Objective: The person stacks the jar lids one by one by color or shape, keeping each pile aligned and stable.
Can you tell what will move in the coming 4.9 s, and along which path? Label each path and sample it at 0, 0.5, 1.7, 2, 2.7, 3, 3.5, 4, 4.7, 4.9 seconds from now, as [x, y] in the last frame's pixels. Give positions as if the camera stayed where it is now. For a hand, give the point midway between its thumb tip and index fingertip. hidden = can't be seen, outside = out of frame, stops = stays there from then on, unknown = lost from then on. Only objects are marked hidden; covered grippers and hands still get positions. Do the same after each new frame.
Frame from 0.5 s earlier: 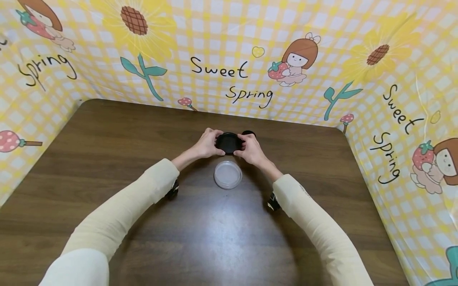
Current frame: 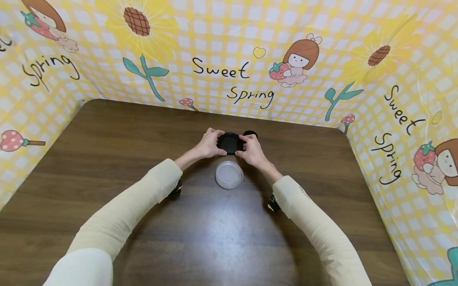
small black jar lid: [250, 135] [250, 135] [250, 135] [250, 135] [253, 135] [254, 134] [254, 133] [248, 132] [239, 135] [237, 137]
left hand: [218, 143] [218, 142] [240, 132] [243, 132] [244, 134] [244, 133] [245, 131] [237, 130] [229, 135] [227, 135]
right hand: [230, 144] [230, 144] [248, 135] [247, 136] [247, 136] [247, 135] [249, 133] [243, 132] [234, 136] [232, 137]

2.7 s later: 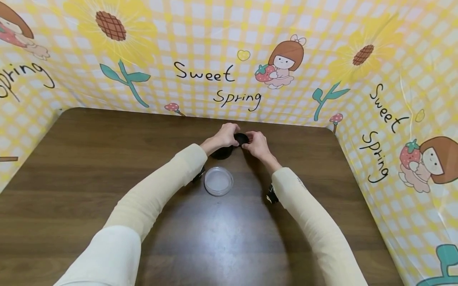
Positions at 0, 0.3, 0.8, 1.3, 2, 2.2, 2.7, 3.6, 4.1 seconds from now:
small black jar lid: [241, 139] [242, 138] [242, 136] [235, 136] [226, 140] [224, 142] [220, 144] stops
left hand: [232, 137] [233, 136] [233, 134] [226, 134] [217, 139] [215, 140] [210, 142] stops
right hand: [236, 139] [236, 138] [238, 136] [231, 135] [223, 140] [220, 141] [216, 143] stops

